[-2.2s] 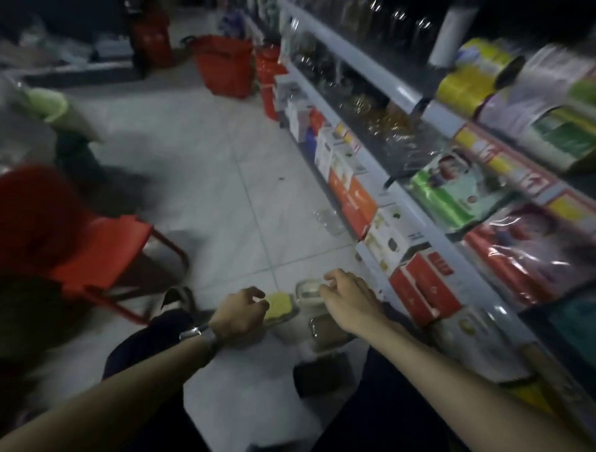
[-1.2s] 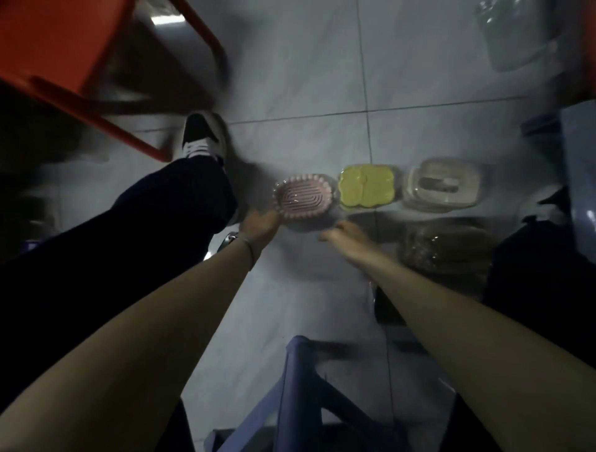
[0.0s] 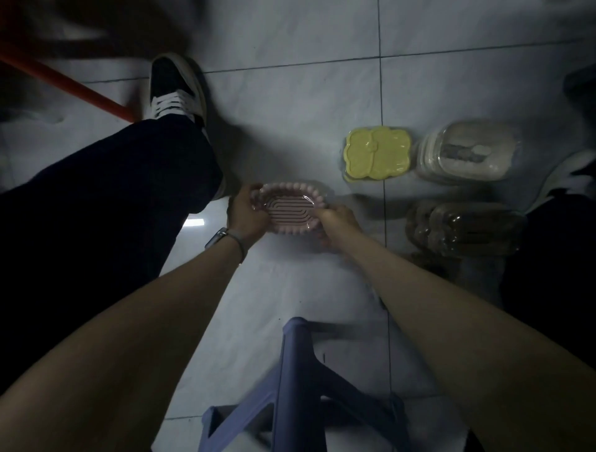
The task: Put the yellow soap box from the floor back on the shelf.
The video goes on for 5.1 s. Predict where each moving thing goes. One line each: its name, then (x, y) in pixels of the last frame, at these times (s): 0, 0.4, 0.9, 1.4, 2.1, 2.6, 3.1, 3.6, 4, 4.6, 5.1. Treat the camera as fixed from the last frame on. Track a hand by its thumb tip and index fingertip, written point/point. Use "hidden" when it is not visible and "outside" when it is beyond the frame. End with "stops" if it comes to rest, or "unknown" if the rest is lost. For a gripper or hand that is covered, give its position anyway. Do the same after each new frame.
pink ribbed oval soap box: (290, 207) (312, 229) (469, 314) hidden hidden hidden hidden hidden hidden hidden hidden
left hand: (264, 217)/(265, 190) (284, 225)/(282, 223) (390, 370)/(395, 268) unknown
right hand: (307, 213)/(309, 219) (349, 230)/(349, 238) (560, 340)/(594, 418) unknown

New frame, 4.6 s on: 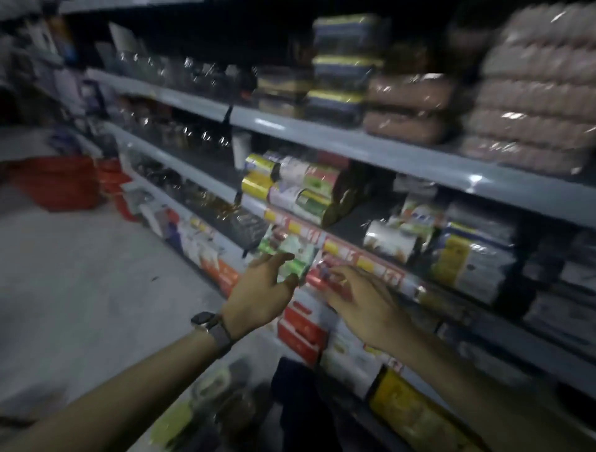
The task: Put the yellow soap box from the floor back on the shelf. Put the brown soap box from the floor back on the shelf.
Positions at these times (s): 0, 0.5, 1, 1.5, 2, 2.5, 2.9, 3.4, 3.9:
stack of clear brown soap boxes: (237, 413) (237, 413) (237, 413) (237, 413) (237, 419) (240, 421) (239, 417) (219, 411) (210, 387)
left hand: (295, 274)/(293, 253) (196, 389)/(194, 374) (211, 423)/(199, 423) (225, 412)/(213, 405) (229, 420)/(225, 418) (230, 417)/(217, 417) (229, 413)/(226, 416) (205, 400)/(213, 407) (199, 356)/(213, 373)
right hand: (323, 285)/(325, 273) (239, 379)/(246, 361) (232, 407)/(242, 394) (230, 410)/(251, 387) (239, 408)/(231, 406) (240, 410)/(235, 414) (237, 407)/(232, 411) (213, 392)/(215, 400) (209, 354)/(205, 375)

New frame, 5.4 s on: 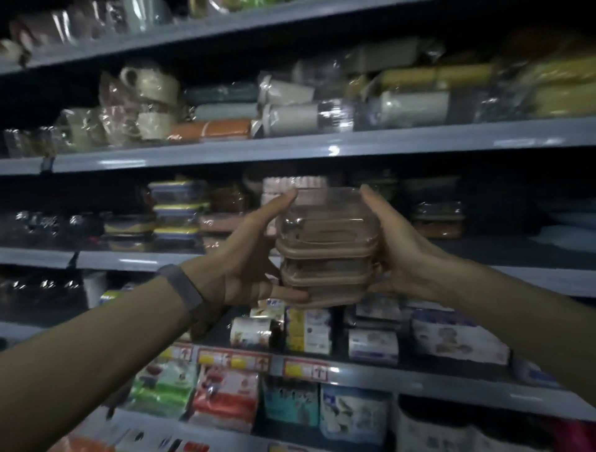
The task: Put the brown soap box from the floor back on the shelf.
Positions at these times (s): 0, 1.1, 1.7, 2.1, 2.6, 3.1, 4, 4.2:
stack of clear brown soap boxes: (328, 247) (385, 210) (379, 216) (375, 214) (363, 215) (361, 214) hidden hidden
left hand: (302, 194)/(317, 235) (350, 161)/(381, 204) (342, 183)/(365, 212) (351, 212)/(358, 224) (338, 219)/(343, 226) (330, 232)/(336, 235) outside outside
right hand: (363, 184)/(326, 233) (415, 167)/(397, 214) (406, 192)/(390, 213) (405, 188)/(395, 205) (391, 193)/(383, 202) (377, 231)/(371, 243) outside outside

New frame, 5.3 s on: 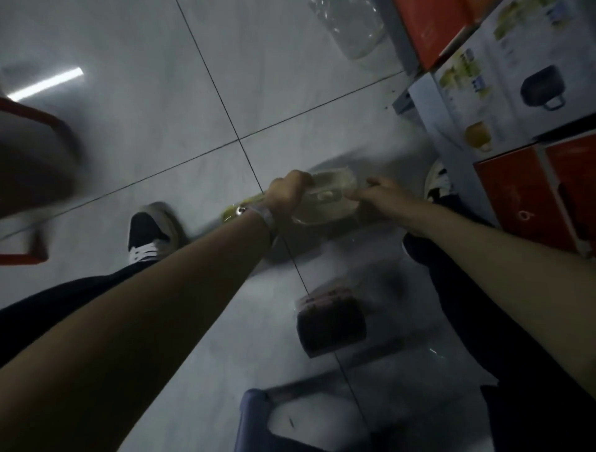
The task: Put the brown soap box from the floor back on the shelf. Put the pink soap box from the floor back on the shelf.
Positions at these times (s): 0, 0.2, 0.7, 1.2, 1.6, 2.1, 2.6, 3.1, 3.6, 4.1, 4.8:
stack of transparent cream soap boxes: (325, 197) (327, 198) (337, 193) (342, 196) (352, 204) (399, 225) hidden hidden hidden hidden hidden
left hand: (315, 183)/(308, 191) (317, 184)/(319, 191) (324, 190)/(338, 188) (325, 191)/(342, 189) (340, 188)/(348, 199) (400, 193)/(396, 215) unknown
right hand: (342, 191)/(363, 179) (329, 184)/(331, 190) (337, 191)/(329, 191) (345, 194)/(334, 194) (363, 197)/(350, 198) (449, 203)/(398, 215) unknown

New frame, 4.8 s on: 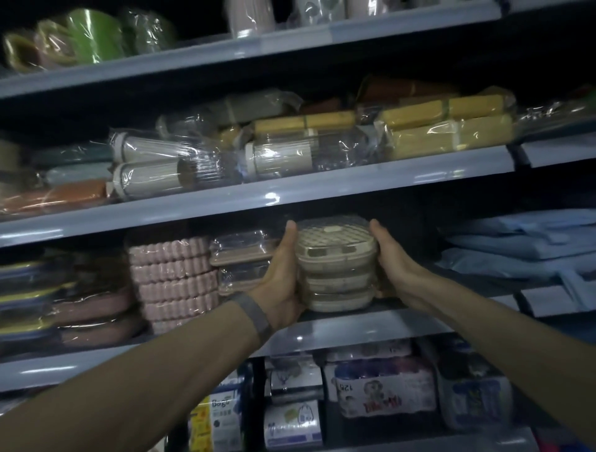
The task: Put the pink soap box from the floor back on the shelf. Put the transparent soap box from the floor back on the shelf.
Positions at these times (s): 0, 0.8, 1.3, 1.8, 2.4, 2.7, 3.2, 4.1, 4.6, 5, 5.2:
stack of transparent cream soap boxes: (336, 264) (337, 268) (331, 268) (327, 269) (323, 264) stops
left hand: (290, 219)/(334, 247) (308, 250)/(324, 264) (312, 258)/(320, 250) (306, 274)/(300, 258) (247, 355)/(254, 320) outside/(120, 444) outside unknown
right hand: (376, 219)/(349, 243) (373, 227)/(361, 239) (368, 247)/(350, 256) (359, 253)/(348, 257) (279, 355)/(279, 334) outside outside outside outside outside outside

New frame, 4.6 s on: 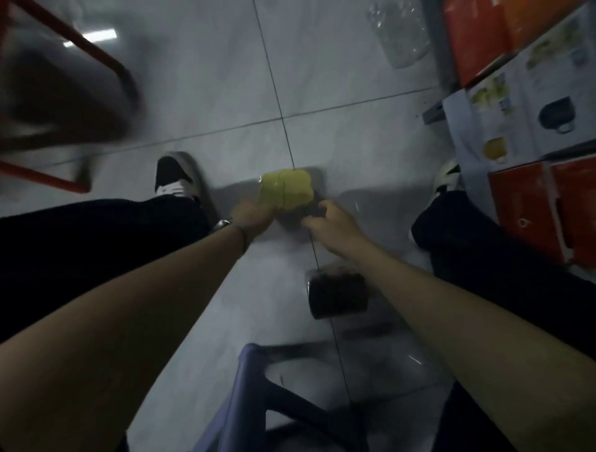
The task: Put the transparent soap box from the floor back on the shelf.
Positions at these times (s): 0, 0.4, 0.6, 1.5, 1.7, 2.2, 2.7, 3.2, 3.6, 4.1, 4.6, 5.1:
stack of yellow and teal soap boxes: (286, 189) (287, 189) (287, 189) (331, 185) (369, 169) outside hidden hidden hidden hidden hidden hidden
left hand: (280, 200)/(272, 213) (271, 190)/(274, 190) (278, 188)/(282, 186) (333, 180)/(320, 183) (384, 156)/(354, 165) unknown
right hand: (304, 220)/(316, 212) (288, 188)/(300, 187) (282, 187)/(292, 185) (354, 166)/(352, 183) (419, 160)/(401, 180) outside unknown

